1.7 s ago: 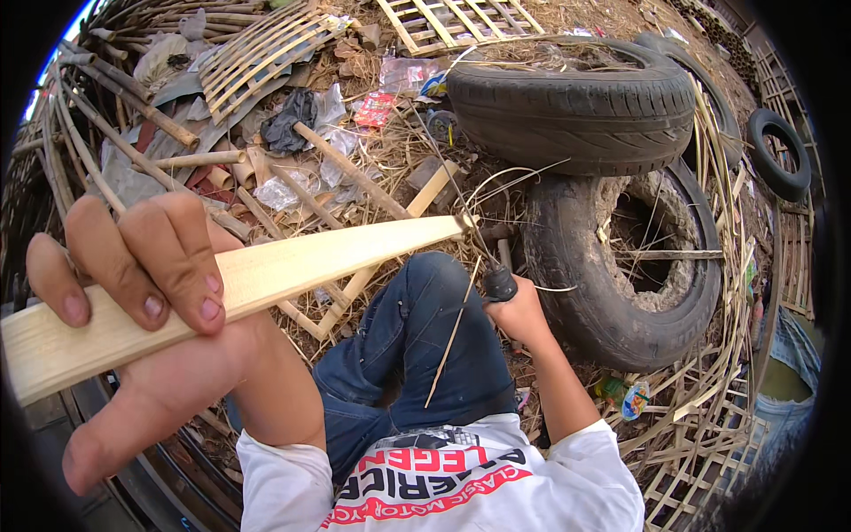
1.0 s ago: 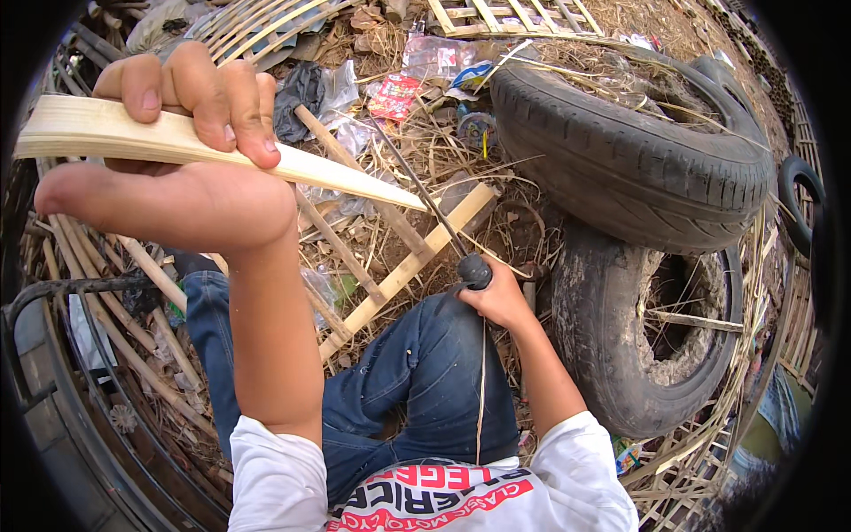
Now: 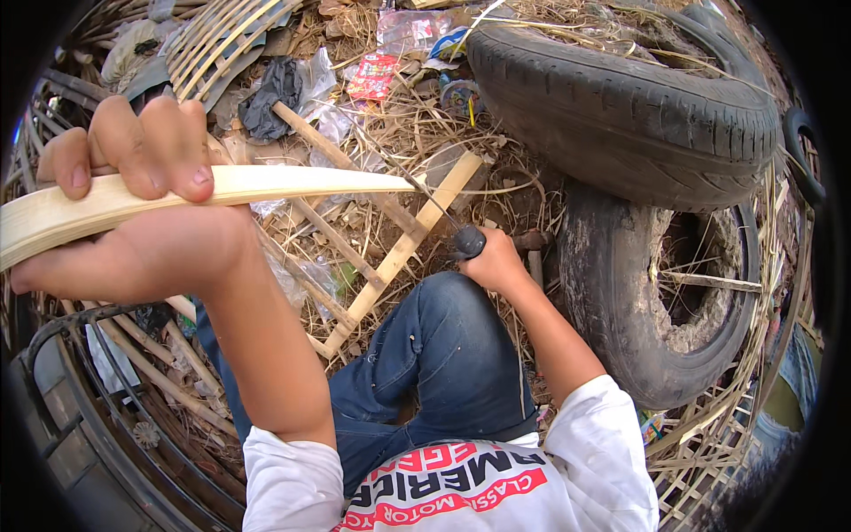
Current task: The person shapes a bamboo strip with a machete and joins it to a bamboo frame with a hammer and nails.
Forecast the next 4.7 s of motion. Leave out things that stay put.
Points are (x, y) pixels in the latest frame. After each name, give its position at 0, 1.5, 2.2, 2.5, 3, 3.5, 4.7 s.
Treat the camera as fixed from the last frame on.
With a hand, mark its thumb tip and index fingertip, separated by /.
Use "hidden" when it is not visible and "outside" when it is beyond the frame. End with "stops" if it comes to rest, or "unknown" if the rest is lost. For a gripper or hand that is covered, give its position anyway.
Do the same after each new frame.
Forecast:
flat pale bamboo strip: (259, 182) (285, 261) (294, 258) (289, 258) (292, 260) (294, 248) (287, 209)
machete with black handle: (423, 190) (379, 202) (393, 183) (393, 178) (394, 192) (389, 189) (418, 166)
left hand: (22, 293)/(95, 177) (141, 483)/(119, 360) (137, 501)/(124, 380) (132, 490)/(126, 378) (122, 493)/(123, 380) (120, 497)/(118, 371) (60, 429)/(87, 289)
right hand: (464, 262)/(469, 247) (451, 279)/(455, 259) (447, 258)/(446, 242) (443, 251)/(447, 238) (455, 259)/(455, 243) (444, 260)/(443, 243) (462, 244)/(466, 229)

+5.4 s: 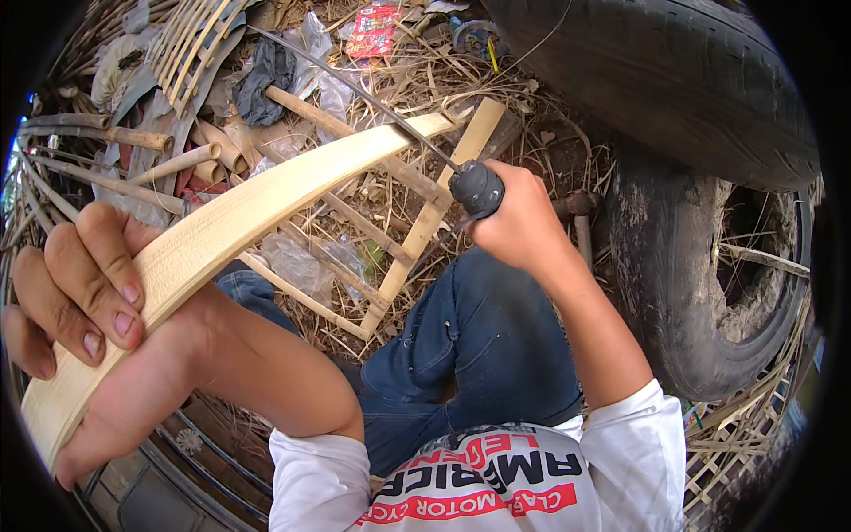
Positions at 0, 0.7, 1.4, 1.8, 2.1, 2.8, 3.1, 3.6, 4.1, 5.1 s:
flat pale bamboo strip: (273, 197) (313, 175) (294, 179) (295, 187) (282, 188) (292, 189) (300, 184) (305, 165) (304, 167) (296, 183)
machete with black handle: (395, 118) (472, 116) (481, 115) (479, 101) (431, 105) (455, 112) (448, 108) (463, 109) (487, 106) (465, 106)
right hand: (491, 208)/(491, 189) (506, 204)/(509, 200) (504, 202)/(505, 203) (523, 191)/(529, 177) (493, 203)/(498, 185) (503, 192)/(508, 176) (500, 191)/(507, 179) (516, 189)/(515, 176) (506, 198)/(509, 198) (507, 192)/(511, 172)

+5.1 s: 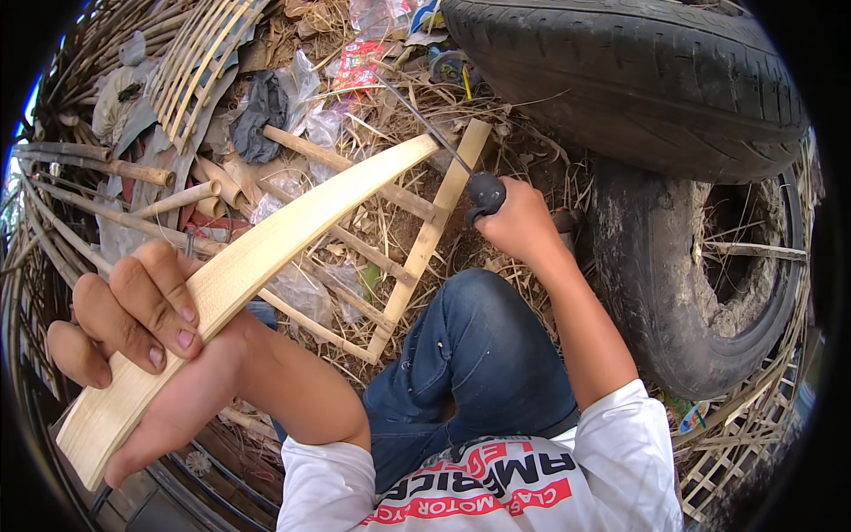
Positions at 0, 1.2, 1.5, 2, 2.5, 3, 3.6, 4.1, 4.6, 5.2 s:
flat pale bamboo strip: (286, 234) (283, 256) (284, 247) (284, 233) (249, 294) (238, 371) (237, 451) (228, 422) (260, 355) (373, 147)
machete with black handle: (441, 138) (390, 142) (442, 134) (438, 138) (380, 174) (419, 149) (695, 230) (737, 292) (733, 308) (733, 308)
left hand: (125, 498)/(112, 371) (146, 513)/(133, 400) (138, 502)/(128, 370) (124, 476)/(118, 362) (141, 500)/(133, 447) (188, 529)/(180, 499) (205, 526)/(200, 500) (147, 450)/(160, 428) (87, 320)/(122, 281) (240, 146)/(268, 123)
right hand: (487, 217)/(491, 198) (461, 234)/(463, 210) (478, 215)/(486, 199) (479, 225)/(482, 208) (475, 259)/(473, 221) (440, 335)/(449, 316) (704, 387)/(724, 365) (732, 403)/(753, 380) (530, 401)/(535, 356) (534, 256)/(524, 253)

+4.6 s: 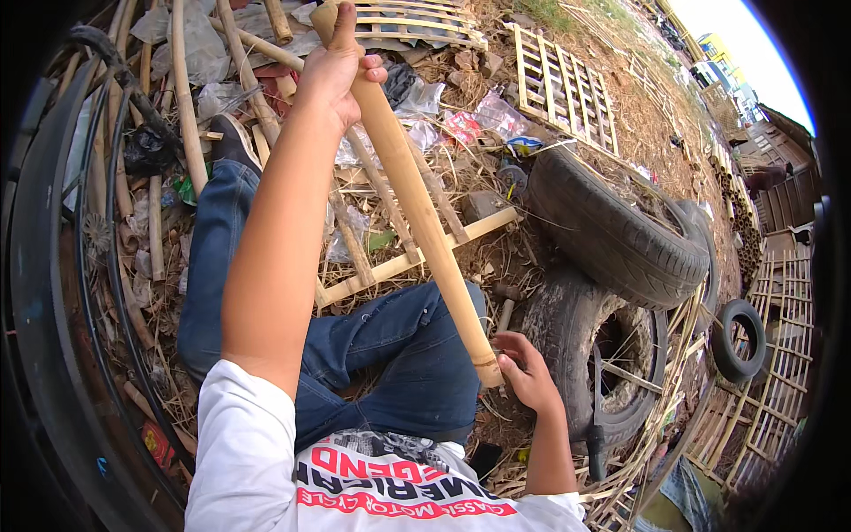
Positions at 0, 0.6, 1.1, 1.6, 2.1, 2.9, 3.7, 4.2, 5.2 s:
flat pale bamboo strip: (410, 186) (462, 173) (392, 141) (390, 157) (385, 155) (436, 155) (438, 167) (439, 167) (472, 176)
left hand: (339, 2)/(348, 37) (449, 101)/(442, 105) (375, 83)/(378, 89) (353, 85)/(358, 93) (335, 74)/(344, 90) (426, 97)/(421, 103) (412, 96)/(406, 104) (431, 96)/(423, 105) (463, 187)/(469, 181)
right hand: (496, 357)/(499, 335) (508, 288)/(499, 287) (486, 214)/(489, 206) (497, 209)/(499, 200) (510, 182)/(510, 173) (486, 254)/(482, 246) (502, 258)/(493, 244) (480, 269)/(476, 261) (553, 254)/(545, 248)

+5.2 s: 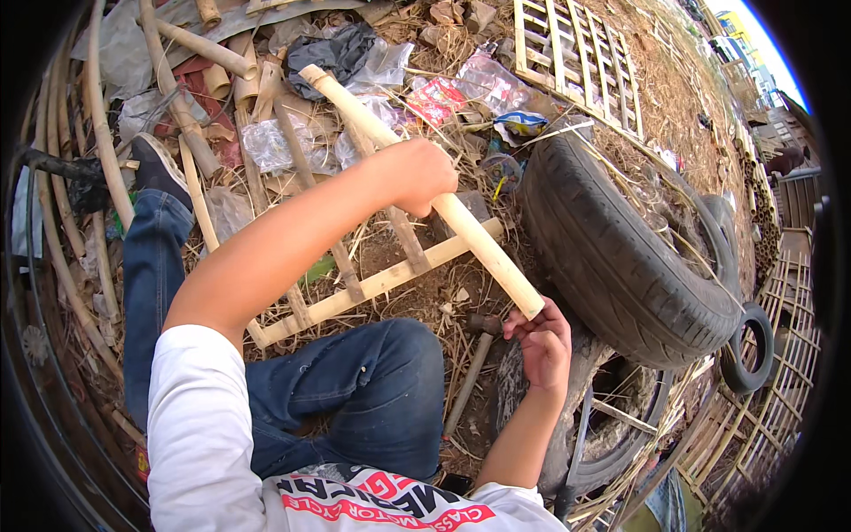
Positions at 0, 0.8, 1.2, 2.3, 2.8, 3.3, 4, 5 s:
flat pale bamboo strip: (428, 189) (442, 145) (442, 144) (441, 155) stops
partly built bamboo frame: (326, 237) (317, 219) (315, 220) (317, 238) (307, 250) (310, 248) (312, 250) (317, 246)
left hand: (418, 200)/(428, 190) (446, 267)/(447, 213) (443, 262)/(442, 198) (440, 290)/(441, 219) (410, 275)/(409, 241) (411, 278)/(420, 243) (414, 279)/(420, 248) (357, 324)/(350, 263)
right hand: (538, 312)/(529, 299) (494, 229)/(491, 239) (489, 226)/(487, 232) (486, 241)/(492, 236) (473, 248)/(480, 239) (473, 246)/(482, 233) (467, 246)/(481, 232) (468, 238)/(480, 223)

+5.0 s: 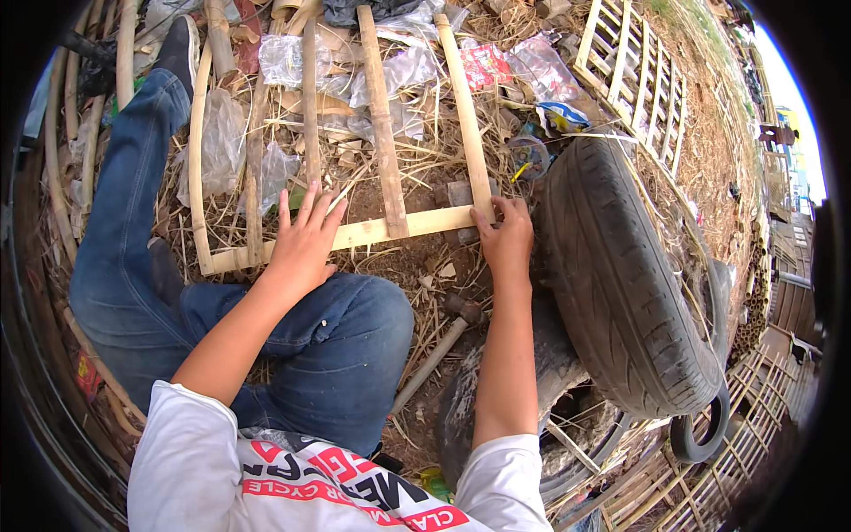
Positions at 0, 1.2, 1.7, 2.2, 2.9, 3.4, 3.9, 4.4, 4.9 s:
flat pale bamboo strip: (469, 117) (467, 115) (473, 115) (470, 111) (468, 117) (465, 117) (468, 115) (457, 109) (458, 104)
left hand: (331, 269)/(343, 201) (238, 285)/(232, 211) (357, 234)/(360, 154) (479, 132)/(458, 111) (473, 136)/(456, 114) (472, 136)/(454, 114) (447, 152)/(434, 108) (107, 231)/(89, 202) (124, 264)/(102, 239)
right hand: (476, 213)/(493, 202) (483, 219)/(502, 201) (482, 221)/(501, 205) (472, 224)/(491, 208) (473, 225)/(493, 209) (474, 226)/(493, 221) (481, 228)/(497, 223) (483, 219)/(501, 214) (486, 216)/(515, 203)

